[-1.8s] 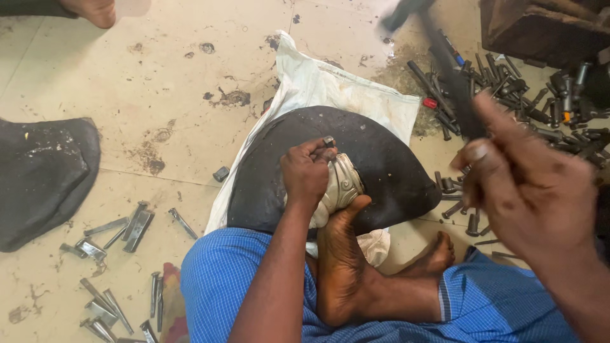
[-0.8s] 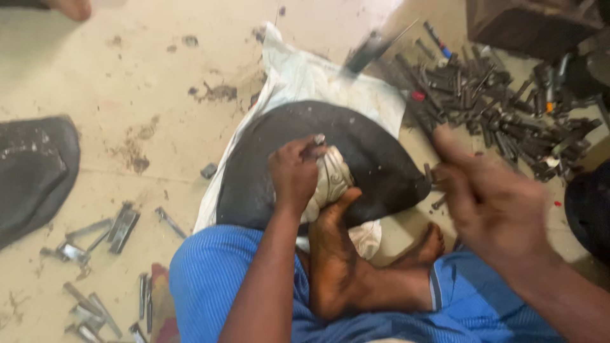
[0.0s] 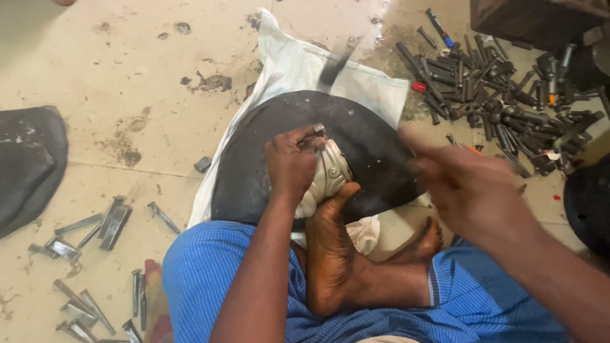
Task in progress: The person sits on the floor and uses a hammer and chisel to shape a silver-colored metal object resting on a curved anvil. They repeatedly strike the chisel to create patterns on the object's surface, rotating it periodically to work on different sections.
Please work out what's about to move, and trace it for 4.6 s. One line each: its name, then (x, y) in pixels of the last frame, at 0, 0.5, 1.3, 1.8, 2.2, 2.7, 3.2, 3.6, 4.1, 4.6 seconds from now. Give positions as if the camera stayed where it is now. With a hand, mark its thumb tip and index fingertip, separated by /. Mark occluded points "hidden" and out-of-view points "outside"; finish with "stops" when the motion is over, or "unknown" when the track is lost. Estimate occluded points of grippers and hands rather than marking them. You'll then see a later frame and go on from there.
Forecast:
black-handled hammer: (386, 119) (401, 75) (377, 74) (417, 77) (453, 73) (381, 111) (389, 82) (375, 129) (446, 95) (395, 134)
right hand: (423, 158)/(415, 126) (426, 140)/(421, 104) (427, 133)/(418, 96) (429, 147)/(428, 105) (450, 157)/(453, 121) (416, 152)/(410, 121) (421, 143)/(420, 111) (413, 178)/(402, 142) (442, 176)/(445, 145) (439, 202)/(439, 169)

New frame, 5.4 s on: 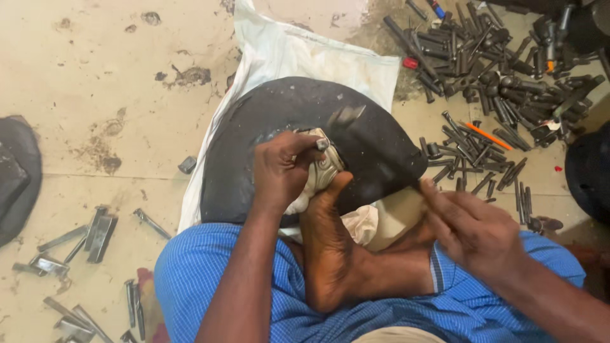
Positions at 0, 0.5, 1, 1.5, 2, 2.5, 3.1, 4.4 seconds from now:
black-handled hammer: (391, 157) (385, 170) (393, 144) (324, 98) (299, 91) (391, 136) (383, 132) (438, 152)
small steel chisel: (320, 150) (321, 152) (269, 171) (247, 163) (290, 188) (322, 120) (317, 149) (347, 136)
patterned silver metal vessel: (318, 171) (318, 171) (310, 171) (295, 161) (316, 167) (367, 150) (360, 155) (371, 159)
left hand: (317, 151)/(318, 141) (319, 154)/(322, 141) (271, 169)/(277, 165) (244, 148)/(258, 153) (289, 179)/(292, 180) (330, 111)/(318, 106) (326, 147)/(318, 141) (353, 136)/(353, 131)
right hand: (431, 223)/(425, 190) (432, 225)/(432, 197) (395, 181)/(391, 167) (318, 144)/(333, 129) (299, 122)/(308, 113) (376, 170)/(386, 161) (384, 169)/(386, 110) (451, 192)/(449, 154)

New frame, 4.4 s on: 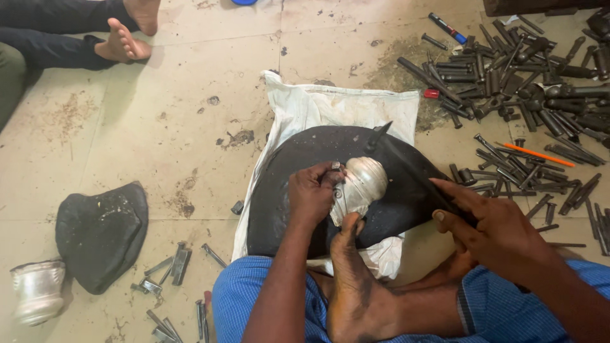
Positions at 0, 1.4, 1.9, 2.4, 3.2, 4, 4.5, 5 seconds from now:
black-handled hammer: (419, 178) (391, 173) (452, 102) (396, 166) (394, 159) (430, 136) (396, 182) (418, 164)
right hand: (433, 217)/(436, 179) (428, 210)/(412, 171) (459, 183)/(453, 152) (432, 203)/(423, 172) (438, 192)/(428, 164) (454, 198)/(451, 166) (438, 228)/(425, 195) (443, 214)/(443, 185)

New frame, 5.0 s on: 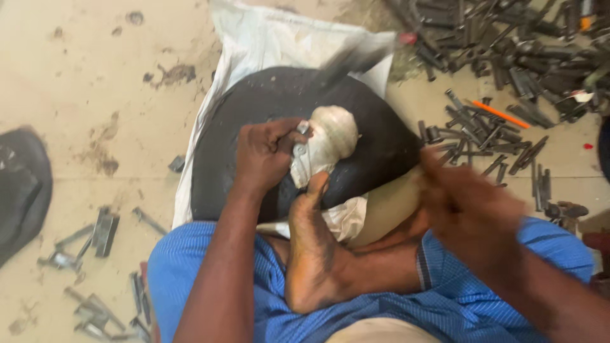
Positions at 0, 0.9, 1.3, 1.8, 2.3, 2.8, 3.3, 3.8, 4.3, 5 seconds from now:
black-handled hammer: (400, 114) (373, 158) (403, 161) (399, 180) (419, 185) (411, 168) (398, 130) (369, 99) outside (414, 44)
small steel chisel: (300, 132) (308, 137) (311, 138) (311, 144) (270, 110) (294, 101) (306, 103) (304, 103) (303, 106) (301, 112)
left hand: (297, 130)/(304, 120) (297, 139)/(314, 129) (299, 142)/(314, 132) (297, 148)/(318, 135) (277, 122)/(290, 113) (304, 107)/(301, 99) (309, 104)/(308, 96) (308, 108)/(308, 102) (308, 110)/(309, 99) (304, 115)/(306, 105)
right hand: (420, 175)/(427, 142) (404, 207)/(405, 182) (409, 210)/(415, 187) (403, 222)/(411, 198) (417, 221)/(433, 194) (421, 213)/(432, 186) (416, 170)/(418, 130) (405, 129)/(395, 93) (452, 68)/(445, 24) (434, 120)/(432, 77)

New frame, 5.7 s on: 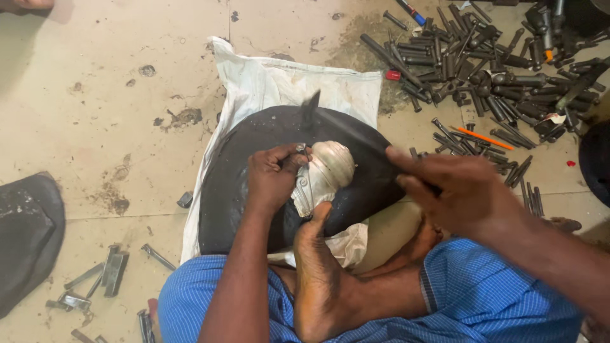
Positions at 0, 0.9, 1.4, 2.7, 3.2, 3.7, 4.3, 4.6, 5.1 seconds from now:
black-handled hammer: (367, 143) (365, 151) (365, 148) (391, 194) (384, 166) (390, 160) (373, 186) (371, 188) (407, 173)
small steel chisel: (300, 153) (299, 159) (298, 162) (317, 145) (318, 147) (318, 150) (313, 155) stops
left hand: (305, 156)/(306, 147) (303, 162)/(305, 151) (303, 165)/(306, 155) (318, 150)/(314, 142) (318, 152)/(313, 147) (314, 151)/(315, 146) (312, 156)/(314, 146) (314, 157)/(317, 148) (314, 161)/(314, 152)
right hand: (404, 182)/(394, 152) (410, 198)/(397, 165) (407, 188)/(398, 156) (399, 231)/(399, 205) (400, 196)/(393, 172) (411, 195)/(413, 162) (400, 216)/(399, 179) (391, 221)/(389, 187) (405, 215)/(413, 185)

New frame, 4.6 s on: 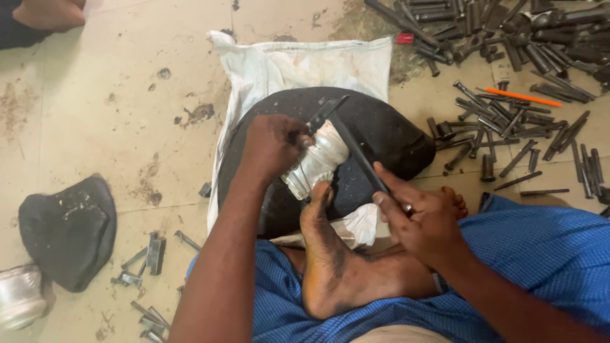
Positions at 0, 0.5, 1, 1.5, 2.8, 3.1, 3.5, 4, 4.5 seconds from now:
black-handled hammer: (364, 164) (399, 144) (406, 150) (393, 162) (408, 176) (351, 142) (325, 130) (376, 150) (384, 154)
small steel chisel: (306, 135) (308, 137) (307, 140) (308, 143) (230, 145) (259, 142) (265, 170) (231, 168) (272, 139)
patterned silver metal vessel: (316, 160) (316, 160) (316, 160) (316, 160) (316, 160) (306, 155) (289, 153) (280, 157) (280, 157)
left hand: (307, 137)/(309, 128) (306, 141)/(306, 132) (306, 144)/(306, 135) (309, 150)/(306, 140) (233, 136)/(236, 141) (262, 137)/(265, 143) (272, 168)/(268, 167) (241, 166)/(239, 161) (279, 143)/(274, 134)
right hand: (386, 197)/(383, 162) (400, 190)/(406, 157) (396, 197)/(403, 166) (392, 207)/(401, 173) (397, 204)/(400, 195) (329, 168)/(344, 154) (308, 150)/(314, 134) (376, 186)/(380, 168) (409, 207)/(409, 169)

